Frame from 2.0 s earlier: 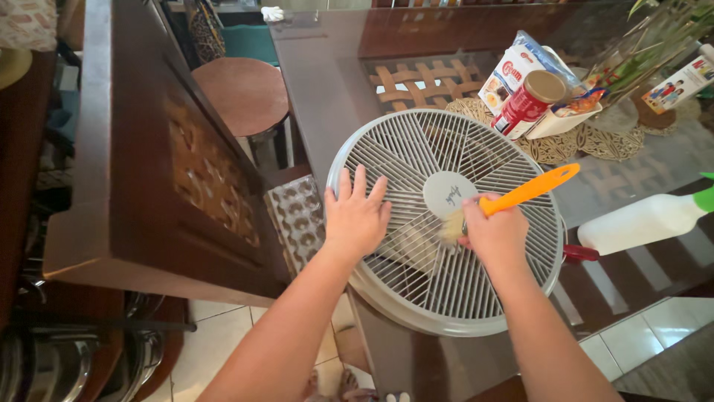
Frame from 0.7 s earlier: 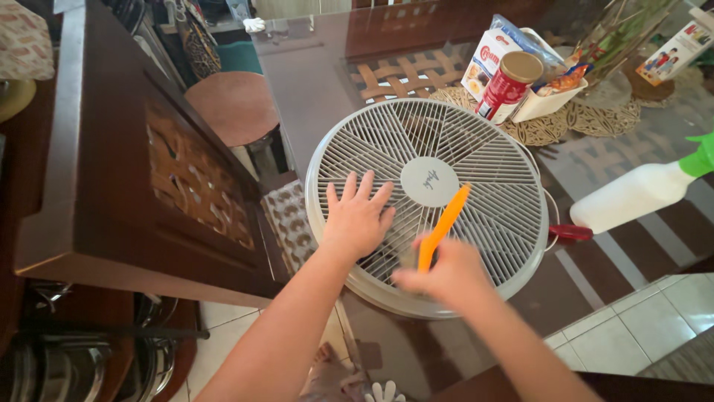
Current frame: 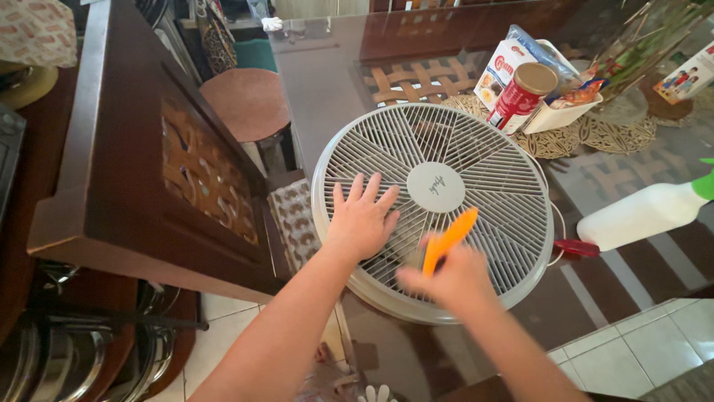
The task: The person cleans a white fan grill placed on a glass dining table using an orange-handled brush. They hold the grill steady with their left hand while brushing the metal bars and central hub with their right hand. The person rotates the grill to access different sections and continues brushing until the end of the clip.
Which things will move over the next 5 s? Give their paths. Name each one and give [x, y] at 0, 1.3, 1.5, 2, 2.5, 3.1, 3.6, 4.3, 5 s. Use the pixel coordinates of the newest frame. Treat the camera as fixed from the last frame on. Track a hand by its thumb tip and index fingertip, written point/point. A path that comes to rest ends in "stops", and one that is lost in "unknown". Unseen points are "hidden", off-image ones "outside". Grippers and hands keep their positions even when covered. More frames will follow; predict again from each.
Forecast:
orange-handled brush: [442, 246] [447, 235] [473, 193] [468, 224] [462, 218] [475, 190] [454, 242] [481, 202] [472, 242]
right hand: [401, 275]/[423, 246] [402, 265]/[424, 240] [422, 222]/[447, 205] [410, 258]/[434, 238] [417, 229]/[446, 196] [420, 226]/[445, 200] [410, 269]/[427, 239] [430, 224]/[455, 191] [420, 275]/[437, 246]

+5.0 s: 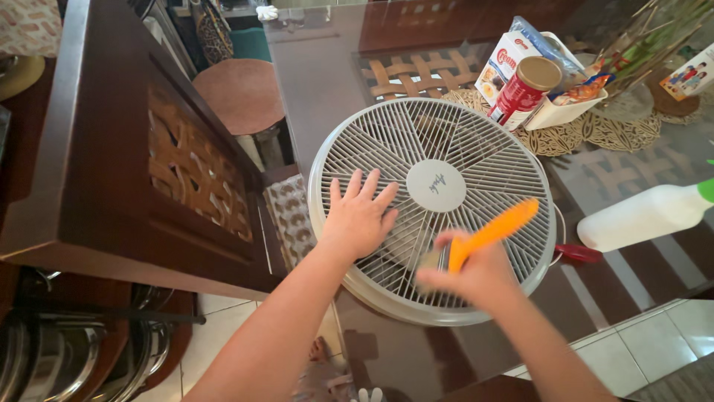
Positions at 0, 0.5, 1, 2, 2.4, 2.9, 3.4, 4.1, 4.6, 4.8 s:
orange-handled brush: [474, 245] [473, 257] [463, 292] [504, 221] [490, 230] [494, 255] [498, 263] [518, 257] [519, 249] [505, 274]
left hand: [394, 213]/[393, 184] [395, 215]/[394, 185] [395, 212]/[394, 183] [394, 210]/[393, 181] [434, 225]/[438, 196] [434, 228]/[439, 199] [436, 225]/[440, 202] [425, 259]/[445, 215] [430, 305]/[437, 235] [427, 306]/[434, 236]
right hand: [420, 277]/[439, 247] [424, 290]/[441, 258] [418, 309]/[434, 271] [440, 250]/[470, 227] [448, 254]/[462, 229] [452, 261]/[465, 238] [451, 283]/[467, 261] [479, 269]/[486, 241] [476, 251]/[479, 252] [472, 252]/[474, 249]

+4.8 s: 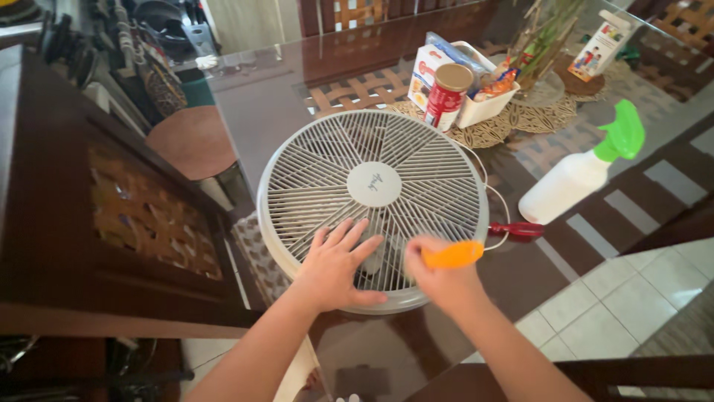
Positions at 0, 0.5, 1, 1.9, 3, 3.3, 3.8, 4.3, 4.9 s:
orange-handled brush: [442, 258] [446, 221] [427, 242] [465, 238] [399, 230] [488, 176] [496, 184] [513, 230] [512, 268]
left hand: [382, 302]/[378, 236] [382, 303]/[378, 237] [381, 305]/[376, 237] [381, 305]/[377, 238] [382, 306]/[365, 219] [369, 294]/[333, 228] [315, 270]/[282, 256] [263, 221]/[249, 201] [279, 207]/[267, 186]
right hand: [410, 243]/[412, 240] [411, 232]/[414, 238] [398, 236]/[401, 238] [430, 236]/[432, 240] [375, 229]/[376, 234] [476, 156]/[449, 176] [504, 164]/[469, 178] [524, 204]/[477, 202] [523, 246]/[482, 245]

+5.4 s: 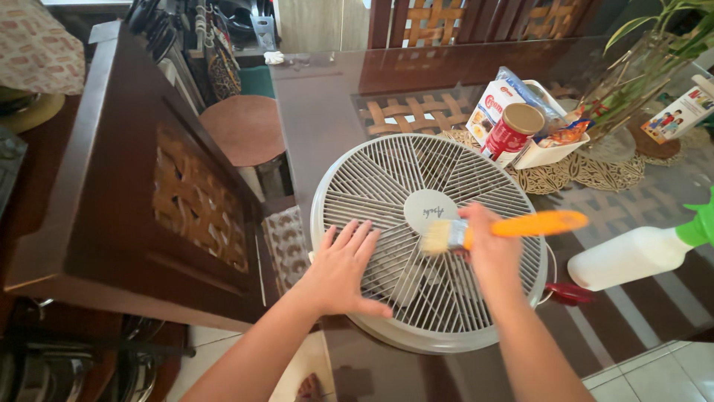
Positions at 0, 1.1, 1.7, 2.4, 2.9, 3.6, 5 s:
orange-handled brush: [500, 229] [446, 223] [440, 235] [425, 267] [443, 256] [455, 252] [440, 270]
right hand: [472, 211]/[458, 217] [403, 255]/[427, 233] [399, 278]/[415, 260] [388, 301]/[402, 268] [404, 279]/[420, 250] [415, 283]/[428, 269] [399, 311]/[415, 284]

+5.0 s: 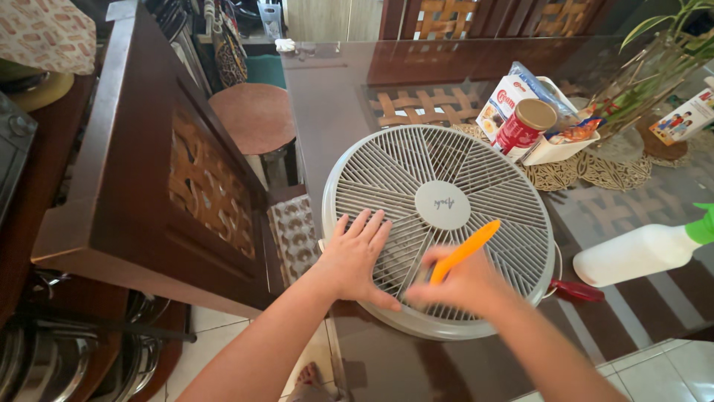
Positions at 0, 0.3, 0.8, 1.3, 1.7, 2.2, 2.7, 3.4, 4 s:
orange-handled brush: [452, 261] [455, 280] [529, 214] [471, 266] [462, 275] [481, 257] [487, 277] [478, 273] [529, 239]
right hand: [411, 299]/[427, 274] [414, 316]/[424, 288] [466, 224]/[487, 203] [428, 295]/[440, 273] [421, 301]/[433, 269] [431, 287]/[449, 264] [445, 308]/[455, 283] [439, 307]/[450, 289] [473, 261]/[474, 250]

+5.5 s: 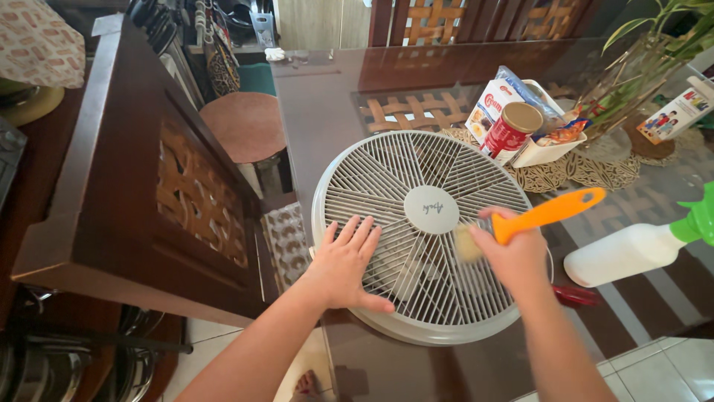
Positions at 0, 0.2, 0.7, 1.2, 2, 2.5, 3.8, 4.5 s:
orange-handled brush: [524, 222] [482, 223] [476, 212] [492, 262] [498, 231] [484, 230] [492, 218] [531, 251]
right hand: [473, 231]/[484, 219] [451, 231]/[458, 218] [447, 238]/[451, 230] [463, 288]/[466, 279] [460, 240]/[466, 231] [455, 250]/[460, 243] [458, 233]/[464, 225] [496, 268]/[499, 260]

